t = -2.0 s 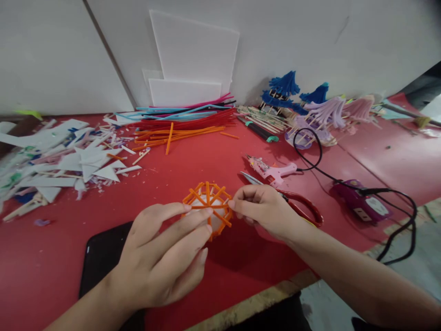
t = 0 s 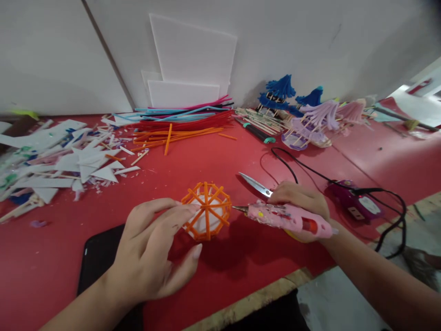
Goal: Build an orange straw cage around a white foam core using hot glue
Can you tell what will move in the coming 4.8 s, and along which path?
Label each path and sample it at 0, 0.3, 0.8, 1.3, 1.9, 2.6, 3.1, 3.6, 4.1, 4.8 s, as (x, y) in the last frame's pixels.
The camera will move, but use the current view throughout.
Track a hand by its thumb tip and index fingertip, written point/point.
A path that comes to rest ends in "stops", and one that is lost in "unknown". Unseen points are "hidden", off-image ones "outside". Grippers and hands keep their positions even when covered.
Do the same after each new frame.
orange straw cage with white foam core: (207, 211) (207, 211) (207, 211) (207, 211) (207, 211) (207, 210) (205, 211) (200, 202) (197, 203) (199, 211)
pink hot glue gun: (286, 218) (282, 214) (281, 212) (281, 211) (280, 212) (290, 205) (293, 202) (288, 197) (288, 197) (281, 211)
left hand: (188, 240)/(197, 212) (188, 241)/(196, 212) (187, 240)/(195, 213) (193, 246)/(206, 221) (194, 246)/(202, 218) (207, 234)/(186, 196) (187, 216)/(176, 177) (207, 230)/(176, 179) (183, 217)/(177, 182) (164, 189)/(172, 179)
right hand: (278, 217)/(270, 208) (276, 214)/(268, 208) (278, 212)/(273, 208) (278, 211)/(273, 207) (276, 214)/(268, 207) (279, 204)/(274, 200) (279, 201)/(276, 198) (279, 200)/(275, 195) (279, 201)/(275, 197) (277, 215)/(269, 208)

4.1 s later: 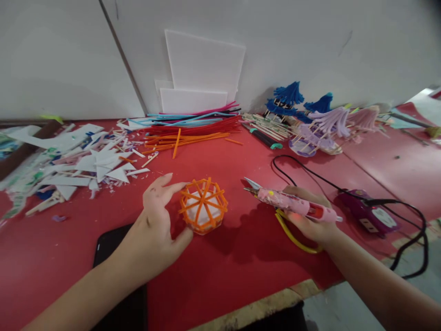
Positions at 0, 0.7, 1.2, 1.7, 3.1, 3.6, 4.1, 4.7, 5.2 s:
pink hot glue gun: (294, 204) (287, 218) (275, 226) (274, 225) (274, 226) (290, 215) (270, 174) stops
left hand: (189, 219)/(185, 185) (172, 191)/(180, 181) (212, 236)/(212, 221) (219, 244)/(213, 221) (223, 253)/(216, 218) (222, 258)/(216, 218) (214, 258)/(214, 217) (195, 268)/(180, 207) (195, 274)/(182, 207)
right hand: (285, 208)/(281, 203) (284, 222)/(274, 215) (274, 231)/(266, 223) (272, 227)/(266, 223) (272, 229)/(267, 225) (284, 212)/(279, 202) (290, 174)/(276, 166) (231, 214)/(221, 220) (230, 226)/(224, 223)

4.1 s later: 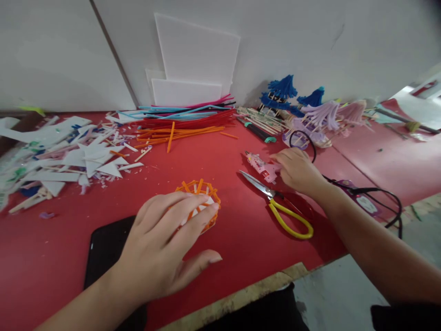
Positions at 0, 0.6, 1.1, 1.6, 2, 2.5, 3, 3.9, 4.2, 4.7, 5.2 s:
orange straw cage with white foam core: (200, 205) (200, 205) (200, 205) (200, 205) (195, 210) (199, 214) (194, 210) (208, 223) (209, 226) (203, 212) (205, 218)
left hand: (210, 247)/(210, 208) (191, 258)/(175, 198) (192, 264)/(177, 199) (168, 200)/(166, 191) (183, 194)/(176, 210) (185, 198)/(172, 222) (174, 191)/(173, 209) (182, 199)/(187, 200) (178, 198)/(172, 214) (162, 191)/(163, 210) (177, 194)/(178, 204)
right hand: (283, 167)/(270, 160) (226, 205)/(216, 211) (225, 217)/(219, 214) (225, 179)/(225, 184) (209, 193)/(217, 203) (213, 197)/(220, 205) (220, 205)/(234, 211) (212, 196)/(223, 204) (217, 207)/(226, 210) (219, 201)/(232, 206) (211, 196)/(221, 204)

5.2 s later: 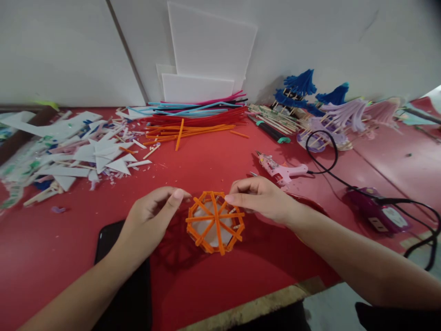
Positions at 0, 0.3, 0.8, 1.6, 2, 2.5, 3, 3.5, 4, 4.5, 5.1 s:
orange straw cage with white foam core: (216, 222) (216, 222) (214, 233) (210, 201) (212, 201) (210, 199) (211, 198) (213, 217) (210, 221) (214, 217) (202, 197)
left hand: (186, 194)/(186, 204) (198, 198)/(195, 214) (201, 209)/(191, 222) (186, 195)/(177, 205) (218, 259)/(218, 204) (222, 266)/(218, 201) (211, 241)/(203, 191) (192, 202)/(196, 187) (195, 200)/(192, 199) (190, 201)/(187, 215) (178, 191)/(177, 201)
right hand: (221, 199)/(231, 208) (221, 200)/(230, 205) (219, 205)/(229, 210) (232, 181)/(244, 200) (227, 200)/(240, 218) (227, 197)/(234, 209) (229, 188)/(237, 196) (228, 194)/(230, 200) (232, 204)/(247, 217) (227, 199)/(237, 208) (224, 204)/(228, 194)

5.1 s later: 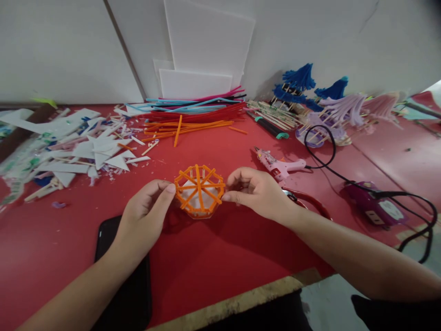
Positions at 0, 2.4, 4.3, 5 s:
orange straw cage with white foam core: (200, 191) (199, 196) (183, 181) (188, 173)
left hand: (175, 186)/(175, 195) (194, 214)/(168, 179) (192, 200)/(153, 171) (209, 187)/(194, 158)
right hand: (221, 198)/(226, 189) (234, 190)/(222, 190) (236, 198)/(243, 206) (214, 151)/(208, 161)

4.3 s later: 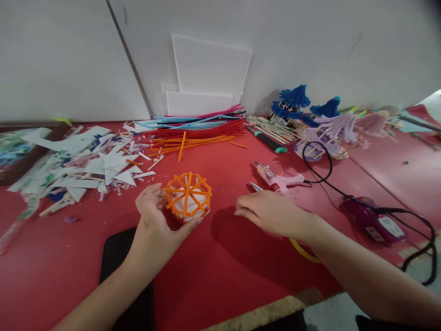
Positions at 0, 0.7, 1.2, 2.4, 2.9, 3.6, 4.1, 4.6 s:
orange straw cage with white foam core: (188, 197) (194, 194) (194, 194) (200, 202) (185, 194) (174, 193) (182, 196) (182, 193)
scissors with yellow and red handles: (284, 213) (284, 213) (284, 213) (280, 215) (271, 204) (240, 210) (244, 223) (251, 230)
left hand: (196, 215)/(161, 187) (214, 208)/(200, 180) (144, 161)/(156, 157) (200, 225)/(179, 174) (186, 211)/(171, 187) (180, 205)/(157, 184) (182, 209)/(165, 178) (175, 208)/(165, 185)
right hand: (238, 213)/(245, 221) (219, 176)/(212, 182) (248, 141)/(205, 152) (305, 240)/(297, 227) (254, 216)/(261, 227) (225, 215)/(249, 226) (234, 233)/(256, 237) (237, 242)/(263, 246)

